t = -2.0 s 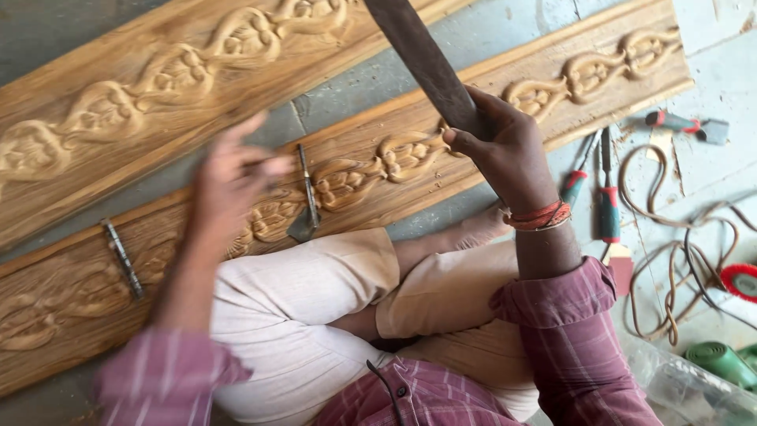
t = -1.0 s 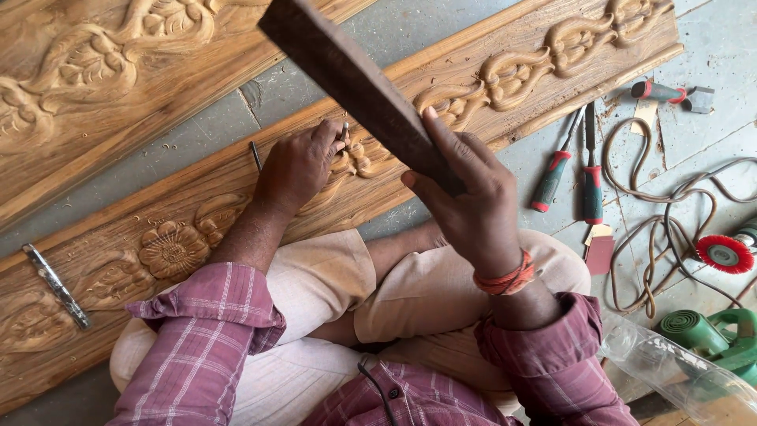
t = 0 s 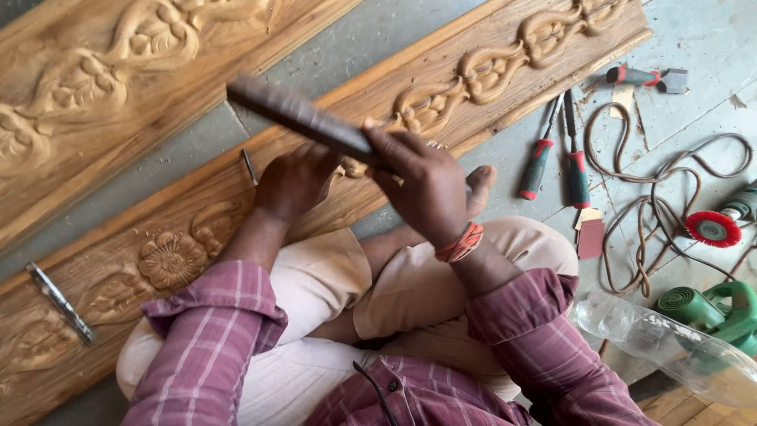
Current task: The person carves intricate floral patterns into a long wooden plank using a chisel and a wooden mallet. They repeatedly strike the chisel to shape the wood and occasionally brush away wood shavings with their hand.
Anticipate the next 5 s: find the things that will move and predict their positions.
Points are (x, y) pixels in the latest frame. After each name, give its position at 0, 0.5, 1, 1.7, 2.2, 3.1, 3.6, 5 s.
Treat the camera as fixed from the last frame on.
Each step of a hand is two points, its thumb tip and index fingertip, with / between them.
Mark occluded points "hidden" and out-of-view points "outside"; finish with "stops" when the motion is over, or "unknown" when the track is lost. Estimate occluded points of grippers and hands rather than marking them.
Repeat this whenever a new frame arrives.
dark wooden mallet bar: (337, 134) (352, 88) (404, 88) (400, 106) (393, 93) (357, 44) (363, 48) (386, 54)
flat wide steel chisel: (60, 303) (60, 303) (60, 303) (49, 322) (152, 138) (300, 95) (302, 96) (307, 102)
thin steel gouge: (309, 128) (296, 122) (277, 163) (224, 202) stops
left hand: (328, 168)/(336, 153) (317, 136)/(306, 128) (266, 180)/(263, 173) (78, 308)/(56, 325) (197, 168)/(191, 150) (310, 116)/(306, 109) (315, 115)/(309, 108) (317, 122)/(311, 114)
right hand: (368, 172)/(367, 121) (377, 160)/(399, 101) (407, 150)/(417, 106) (386, 153)/(390, 126) (390, 139)/(404, 94) (362, 79)/(359, 14) (381, 85)/(371, 27) (386, 88)/(386, 28)

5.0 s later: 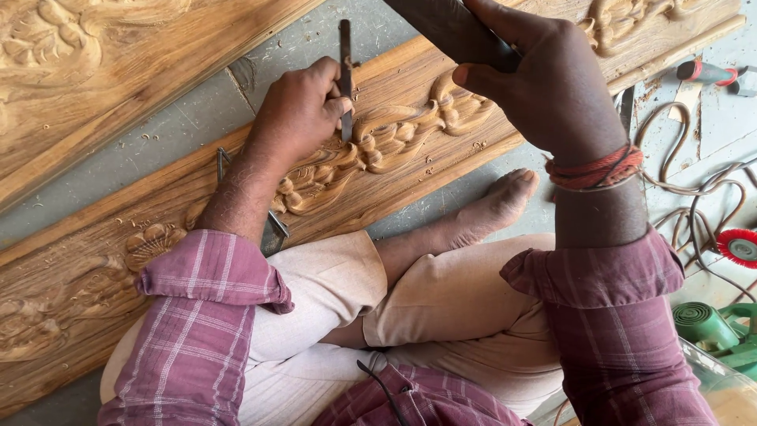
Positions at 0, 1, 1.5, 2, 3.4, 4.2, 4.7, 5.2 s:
dark wooden mallet bar: (461, 30) (421, 35) (388, 36) (422, 36) (337, 70) (280, 87) (293, 92) (297, 90)
flat wide steel chisel: (345, 80) (315, 89) (309, 90) (293, 86) (299, 114) (289, 122) (288, 125) (279, 115)
left hand: (346, 100)/(339, 90) (330, 108)/(316, 93) (324, 107)/(312, 90) (318, 101)/(305, 89) (316, 111)/(301, 95) (311, 117)/(298, 121) (317, 114)/(303, 120) (299, 95)/(294, 104)
right hand: (453, 74)/outside (417, 72)/(422, 5) (389, 77)/(390, 31) (415, 68)/(421, 20) (372, 93)/(349, 41) (317, 109)/(287, 81) (297, 107)/(252, 96) (350, 126)/(313, 78)

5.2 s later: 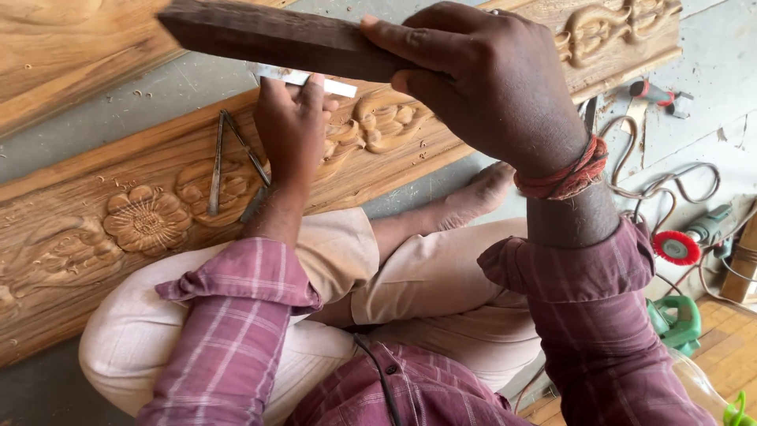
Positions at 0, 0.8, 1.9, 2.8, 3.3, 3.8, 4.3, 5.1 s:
dark wooden mallet bar: (337, 50) (451, 7) (535, 13) stops
flat wide steel chisel: (305, 79) hidden (324, 85) (468, 29) (461, 27) (460, 52) (475, 45) (519, 19)
left hand: (314, 69)/(305, 79) (350, 47)/(328, 49) (339, 87)/(325, 65) (413, 197)/(403, 184) (449, 245)/(444, 222) (460, 241)/(460, 212) (447, 236)/(456, 201) (367, 199)/(402, 180)
right hand: (396, 82)/(373, 29) (498, 79)/(511, 21) (431, 45)/(446, 16) (437, 55)/(447, 42) (443, 42)/(454, 27) (445, 70)/(449, 47) (444, 67)/(446, 43) (497, 7)/(465, 30)

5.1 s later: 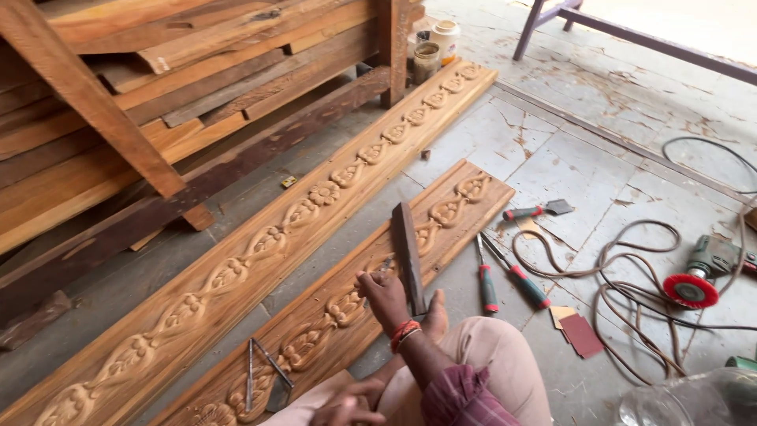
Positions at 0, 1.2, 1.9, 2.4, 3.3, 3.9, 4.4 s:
flat wide steel chisel: (378, 272) (383, 297) (387, 284) (359, 330) (353, 328) (333, 318) (339, 327)
left hand: (348, 411)/(380, 391) (239, 330)/(242, 323) (220, 319)/(219, 312) (226, 318)/(227, 312) (232, 317)/(234, 321) (236, 321)/(238, 321) (230, 319)/(233, 323)
right hand: (361, 274)/(360, 289) (390, 278)/(386, 272) (380, 302)/(393, 281) (352, 346)/(357, 340) (342, 340)/(341, 338) (318, 326)/(320, 324) (330, 332)/(330, 329)

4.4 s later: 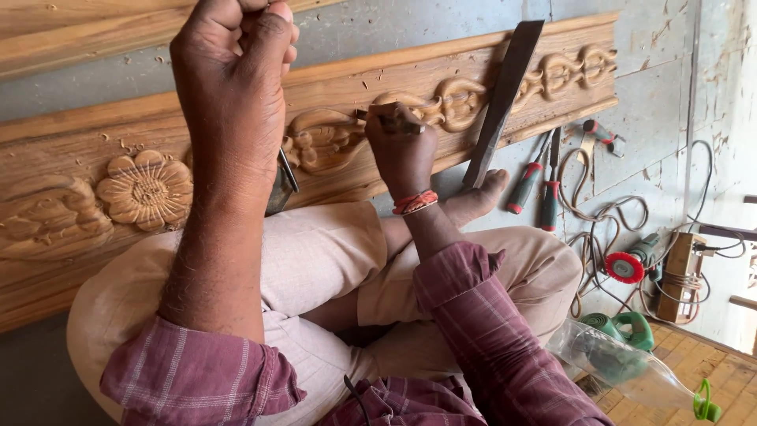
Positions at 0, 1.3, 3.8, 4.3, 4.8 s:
flat wide steel chisel: (390, 120) (395, 104) (348, 84) (344, 87) (338, 73)
left hand: outside/(296, 17) outside/(302, 24) (350, 86)/(341, 75) (345, 91)/(336, 83) (339, 72)/(333, 71)

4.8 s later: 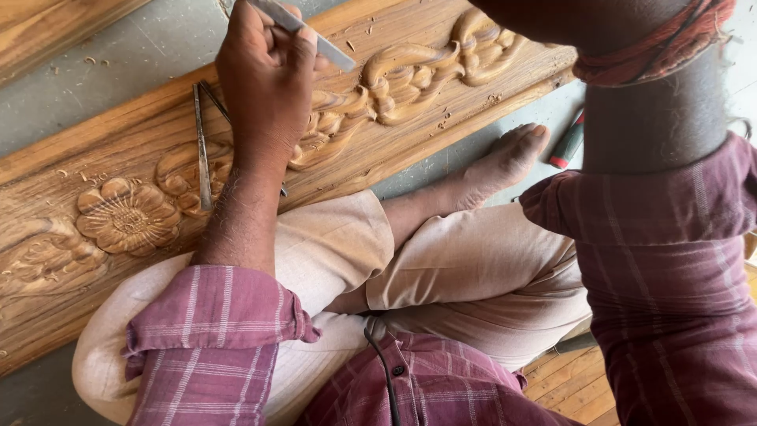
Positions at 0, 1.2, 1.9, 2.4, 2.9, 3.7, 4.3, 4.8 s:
dark wooden mallet bar: hidden outside hidden hidden hidden (561, 59) (561, 59) (531, 54)
flat wide steel chisel: (302, 31) (312, 29) (338, 47) (345, 44) (307, 53) (164, 178) stops
thin dark steel chisel: (218, 104) (218, 104) (218, 104) (218, 104) (218, 104) (218, 104) (218, 104) (268, 142)
left hand: (302, 28)/(294, 28) (331, 36)/(310, 26) (331, 44)/(318, 31) (342, 46)/(331, 34) (306, 68)/(295, 57) (173, 184)/(135, 176) (273, 159)/(255, 165) (282, 149)/(269, 161)
right hand: (490, 19)/outside (441, 35)/outside (479, 49)/(489, 44) unknown

